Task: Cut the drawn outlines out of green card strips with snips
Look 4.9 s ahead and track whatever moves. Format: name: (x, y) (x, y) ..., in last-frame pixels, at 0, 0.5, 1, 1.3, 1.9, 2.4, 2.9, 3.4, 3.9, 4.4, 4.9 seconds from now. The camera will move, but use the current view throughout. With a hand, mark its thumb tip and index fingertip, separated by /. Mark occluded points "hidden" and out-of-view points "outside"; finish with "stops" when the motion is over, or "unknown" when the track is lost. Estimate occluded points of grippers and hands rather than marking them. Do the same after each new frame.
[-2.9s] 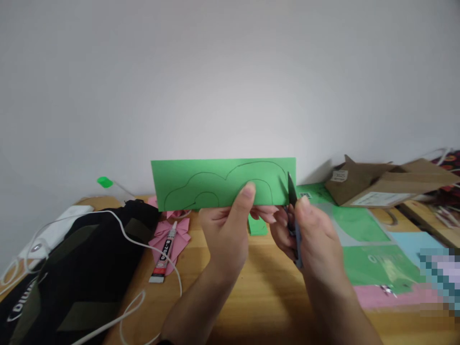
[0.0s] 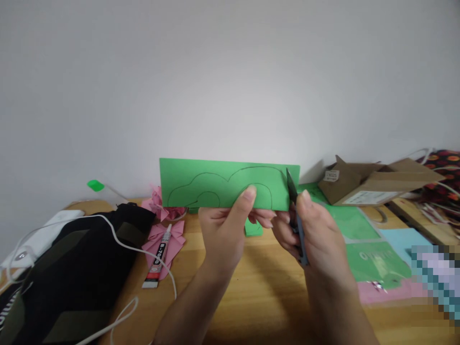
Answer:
green card strip with drawn cloud outlines: (229, 185) (230, 186) (232, 186) (230, 187) (228, 189) (227, 190) (222, 170) (247, 198) (260, 175) (239, 159) (203, 161)
dark snips with blue-grey handles: (297, 217) (297, 215) (298, 216) (307, 221) (308, 215) (304, 217) (291, 214) (311, 200) (299, 189) (300, 199) (282, 227)
left hand: (255, 187)/(275, 210) (256, 188)/(277, 210) (256, 188)/(274, 212) (257, 190)/(274, 218) (259, 190)/(278, 220) (259, 191)/(277, 224) (238, 176)/(238, 203) (262, 221)/(252, 237) (273, 190)/(260, 211) (261, 182)/(259, 215) (233, 174)/(246, 203)
right hand: (299, 191)/(285, 227) (299, 192)/(297, 232) (299, 190)/(296, 230) (308, 192)/(297, 233) (307, 193)/(299, 234) (303, 194)/(299, 234) (293, 205)/(305, 236) (295, 192)/(288, 200) (275, 186)/(280, 196) (274, 197)/(278, 203) (267, 237)/(286, 251)

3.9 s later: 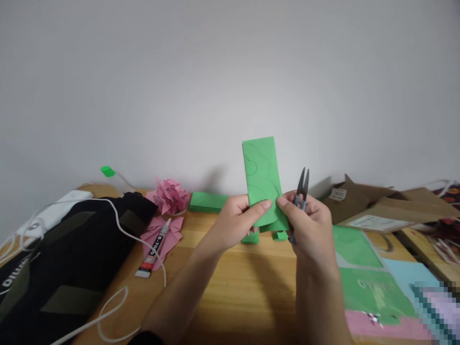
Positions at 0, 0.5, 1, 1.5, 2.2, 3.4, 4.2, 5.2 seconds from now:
green card strip with drawn cloud outlines: (263, 184) (244, 166) (209, 163) (206, 163) (205, 158) (211, 168) (216, 174) (211, 171)
dark snips with blue-grey handles: (300, 203) (300, 214) (277, 240) (276, 242) (271, 237) (270, 228) stops
left hand: (273, 201)/(258, 219) (262, 191)/(256, 224) (235, 180)/(245, 210) (232, 184)/(243, 209) (239, 190)/(239, 223) (250, 191)/(254, 225) (252, 191)/(251, 236) (250, 194)/(253, 238)
right hand: (276, 196)/(280, 207) (274, 208)/(277, 215) (260, 248)/(277, 264) (259, 239)/(265, 261) (272, 209)/(255, 244) (275, 202)/(259, 239) (274, 202)/(264, 242) (275, 205)/(266, 248)

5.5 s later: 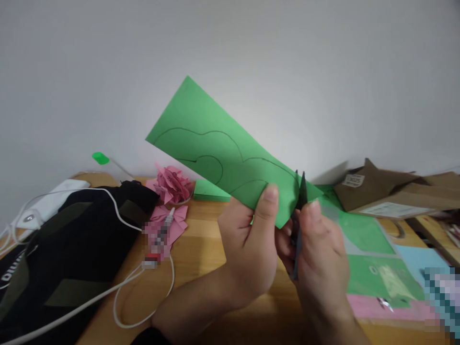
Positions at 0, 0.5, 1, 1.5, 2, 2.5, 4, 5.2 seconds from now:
green card strip with drawn cloud outlines: (224, 154) (225, 157) (226, 145) (231, 152) (234, 155) (244, 148) (262, 153) (261, 154)
dark snips with blue-grey handles: (298, 222) (302, 225) (307, 228) (309, 230) (310, 229) (317, 229) (361, 209) (330, 240)
left hand: (273, 183)/(278, 238) (270, 187)/(272, 234) (276, 186)/(264, 233) (277, 186)/(261, 234) (274, 184)/(261, 228) (281, 186)/(259, 229) (291, 187)/(297, 223) (296, 193)/(298, 235)
right hand: (310, 199)/(292, 248) (311, 200)/(297, 252) (311, 198)/(304, 248) (314, 201)/(304, 250) (314, 202)/(310, 252) (319, 201)/(305, 246) (310, 207)/(317, 207) (331, 215)/(314, 256)

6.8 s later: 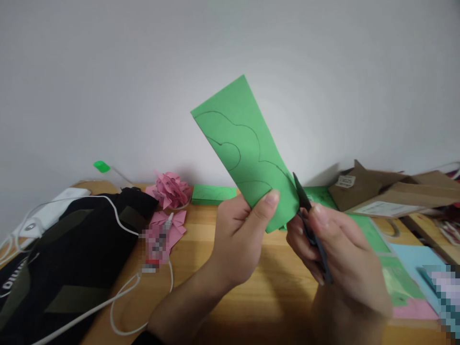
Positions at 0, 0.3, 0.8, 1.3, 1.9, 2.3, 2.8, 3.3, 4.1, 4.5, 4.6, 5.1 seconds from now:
green card strip with drawn cloud outlines: (247, 154) (249, 155) (251, 155) (254, 156) (255, 159) (256, 159) (256, 159) (242, 156) (298, 186) (291, 186) (289, 186) (280, 179)
dark snips with blue-grey handles: (311, 227) (312, 227) (313, 227) (316, 229) (317, 233) (316, 233) (315, 231) (353, 248) (353, 204) (346, 205) (343, 204) (348, 199)
left hand: (277, 192)/(273, 228) (276, 192)/(270, 224) (279, 193)/(270, 229) (280, 194)/(264, 232) (278, 196)/(267, 231) (277, 196)/(271, 227) (277, 196)/(267, 228) (266, 183)/(262, 213) (310, 222)/(293, 247) (303, 205)/(296, 233) (301, 206)/(290, 233) (286, 194)/(286, 232)
right hand: (313, 204)/(312, 249) (314, 204)/(315, 251) (315, 206)/(319, 253) (316, 207)/(323, 255) (317, 209)/(324, 256) (317, 211)/(322, 257) (316, 210)/(323, 257) (360, 222)/(335, 258) (313, 212)/(325, 219) (309, 214)/(320, 224) (307, 213)/(318, 223) (319, 202)/(319, 211)

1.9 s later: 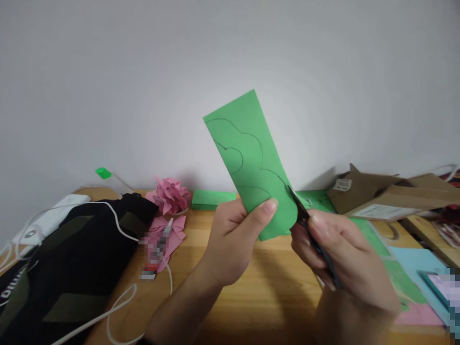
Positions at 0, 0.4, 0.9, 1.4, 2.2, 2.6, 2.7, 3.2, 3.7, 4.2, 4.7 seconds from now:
green card strip with drawn cloud outlines: (252, 165) (252, 165) (252, 166) (239, 162) (293, 190) (286, 191) (284, 191) (276, 184) (239, 168) (256, 173) (259, 173)
dark snips with blue-grey handles: (311, 236) (311, 236) (310, 234) (345, 249) (345, 208) (338, 208) (335, 207) (340, 203) (304, 232) (307, 239) (307, 231)
left hand: (274, 201)/(264, 234) (272, 201)/(268, 230) (273, 200)/(264, 231) (262, 188)/(259, 217) (305, 225)/(290, 250) (298, 209)/(292, 236) (296, 209)/(286, 236) (282, 198)/(283, 235) (255, 177)/(267, 189) (268, 190)/(268, 219) (272, 194)/(273, 224)
right hand: (311, 212)/(320, 258) (311, 215)/(317, 259) (310, 213)/(318, 259) (349, 224)/(329, 260) (308, 215)/(319, 222) (305, 218)/(315, 227) (303, 217)/(313, 226) (313, 205)/(314, 215) (302, 229)/(290, 244) (304, 223)/(301, 254) (303, 211)/(311, 250)

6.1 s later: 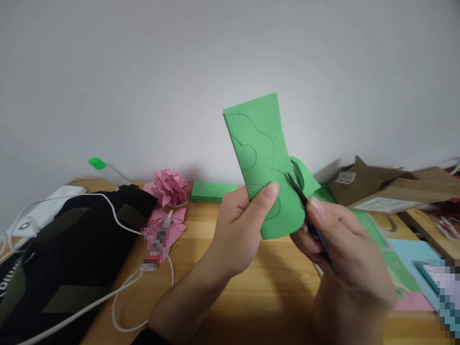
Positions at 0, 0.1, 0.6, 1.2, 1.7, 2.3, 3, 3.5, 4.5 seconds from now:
green card strip with drawn cloud outlines: (263, 166) (264, 166) (266, 167) (270, 169) (269, 166) (281, 175) (265, 168) (283, 175) (286, 176)
dark snips with blue-grey handles: (310, 220) (310, 220) (313, 220) (317, 224) (322, 228) (341, 211) (354, 223) (340, 242) (328, 229)
left hand: (277, 184)/(286, 208) (278, 183)/(287, 210) (279, 183)/(284, 221) (282, 187)/(274, 223) (278, 183)/(280, 216) (292, 194)/(295, 215) (283, 183)/(300, 192) (294, 198)/(311, 208) (296, 198)/(305, 223)
right hand: (311, 198)/(318, 247) (310, 198)/(319, 247) (310, 200)/(325, 253) (316, 205)/(329, 255) (318, 217)/(335, 257) (305, 217)/(307, 216) (350, 225)/(324, 228) (341, 220)/(324, 255) (327, 205)/(331, 253)

